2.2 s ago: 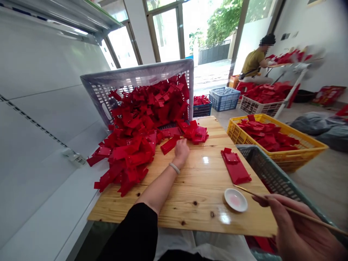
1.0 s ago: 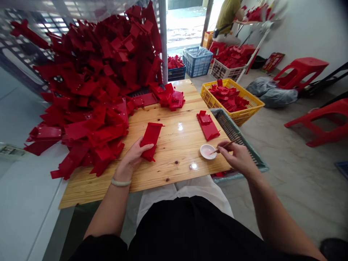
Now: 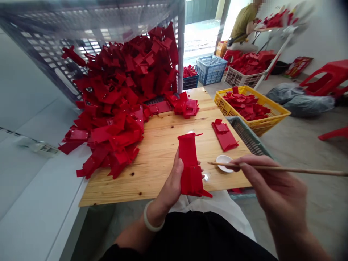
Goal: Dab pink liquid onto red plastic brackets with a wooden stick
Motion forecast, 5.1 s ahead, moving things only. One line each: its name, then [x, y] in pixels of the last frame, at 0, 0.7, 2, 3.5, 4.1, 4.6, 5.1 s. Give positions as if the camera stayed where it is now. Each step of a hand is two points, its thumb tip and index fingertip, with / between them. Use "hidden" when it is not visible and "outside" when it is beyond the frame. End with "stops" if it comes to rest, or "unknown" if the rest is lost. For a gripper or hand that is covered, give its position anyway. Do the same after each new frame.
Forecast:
wooden stick: [277, 169] [245, 168] [232, 158] [254, 159] [244, 161] [260, 161] [242, 161]
red plastic bracket: [190, 165] [192, 165] [190, 166] [212, 135] stops
red plastic bracket: [190, 107] [190, 107] [190, 107] [192, 106] [161, 144] [159, 151] [165, 153]
red plastic bracket: hidden hidden hidden hidden [170, 151] [167, 158] [155, 148]
left hand: [179, 158]/[190, 151] [186, 166]/[186, 148] [175, 156]/[199, 165] [197, 117]/[194, 113] [162, 157]/[159, 157] [161, 165]/[153, 146] [161, 151]/[166, 145]
right hand: [241, 164]/[237, 160] [217, 167]/[213, 168] [220, 157]/[216, 159] [243, 158]/[237, 155] [231, 158]/[227, 157] [237, 158]/[236, 157] [235, 159]/[235, 162]

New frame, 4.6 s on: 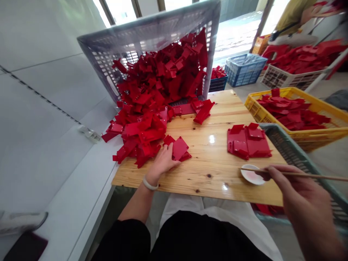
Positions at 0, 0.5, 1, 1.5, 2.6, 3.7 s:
wooden stick: [296, 174] [272, 172] [270, 171] [298, 169] [270, 168] [258, 162]
red plastic bracket: [178, 149] [185, 150] [197, 157] [199, 161] [207, 164] [202, 163]
red plastic bracket: [185, 156] [177, 144] stops
left hand: [179, 162]/[172, 144] [181, 148]/[186, 144] [186, 145]/[207, 152] [189, 147]/[209, 157] [200, 154]/[210, 152] [191, 149]/[212, 160]
right hand: [265, 166]/[264, 166] [262, 169]/[263, 173] [265, 170]/[264, 172] [268, 165]/[271, 166] [237, 165]/[233, 163] [238, 159]/[233, 163]

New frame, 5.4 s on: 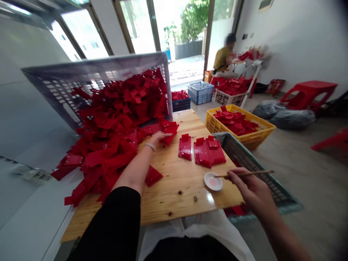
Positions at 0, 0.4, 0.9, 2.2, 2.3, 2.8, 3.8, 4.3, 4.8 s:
wooden stick: [244, 174] [225, 175] [226, 176] [213, 186] [211, 186] [208, 181] [202, 172] [203, 171] [218, 168]
red plastic bracket: [169, 133] [163, 146] [165, 168] [170, 186] [170, 186] [170, 186] [169, 185] [169, 184] [172, 170]
left hand: [169, 127]/[169, 127] [159, 151]/[160, 147] [166, 176]/[168, 166] [159, 183]/[172, 177] [159, 183]/[172, 176] [160, 183]/[173, 176] [156, 175]/[180, 187] [157, 174]/[179, 185] [165, 161]/[179, 167]
right hand: [228, 174]/[227, 174] [219, 177]/[218, 179] [221, 176]/[221, 178] [190, 187]/[184, 185] [189, 187]/[183, 186] [188, 182]/[183, 183] [189, 172]/[188, 175] [190, 171]/[189, 174] [206, 166]/[203, 168]

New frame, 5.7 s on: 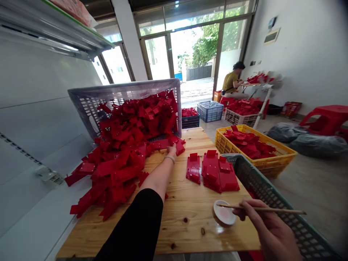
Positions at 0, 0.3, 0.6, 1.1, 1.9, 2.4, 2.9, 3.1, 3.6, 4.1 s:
wooden stick: [261, 209] [250, 204] [246, 207] [239, 206] [260, 203] [221, 217] [207, 215] [212, 217] [214, 211] [213, 213]
red plastic bracket: [168, 153] [165, 155] [162, 157] [171, 193] [173, 208] [177, 219] stops
right hand: [242, 210]/[239, 205] [239, 205]/[238, 206] [236, 207]/[234, 209] [231, 207]/[232, 211] [234, 199]/[236, 199] [195, 212]/[191, 208] [188, 209]/[184, 208] [192, 213]/[186, 209] [195, 207]/[193, 205] [194, 208]/[192, 207]

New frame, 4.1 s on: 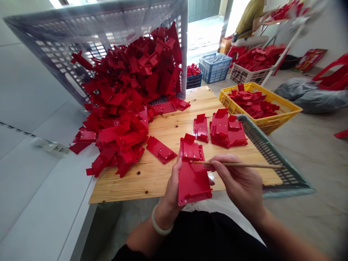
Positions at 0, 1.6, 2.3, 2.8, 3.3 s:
wooden stick: [237, 165] [298, 163] [250, 157] [246, 160] [268, 166]
red plastic bracket: [161, 150] [168, 157] [184, 163] [190, 168] [199, 174]
red plastic bracket: [193, 171] [204, 118] stops
left hand: [179, 157]/[202, 162] [165, 160]/[169, 152] [182, 152]/[194, 156] unknown
right hand: [213, 162]/[212, 161] [264, 158]/[262, 154] [244, 158]/[243, 158] [241, 158]/[242, 161] [231, 165]/[229, 162]

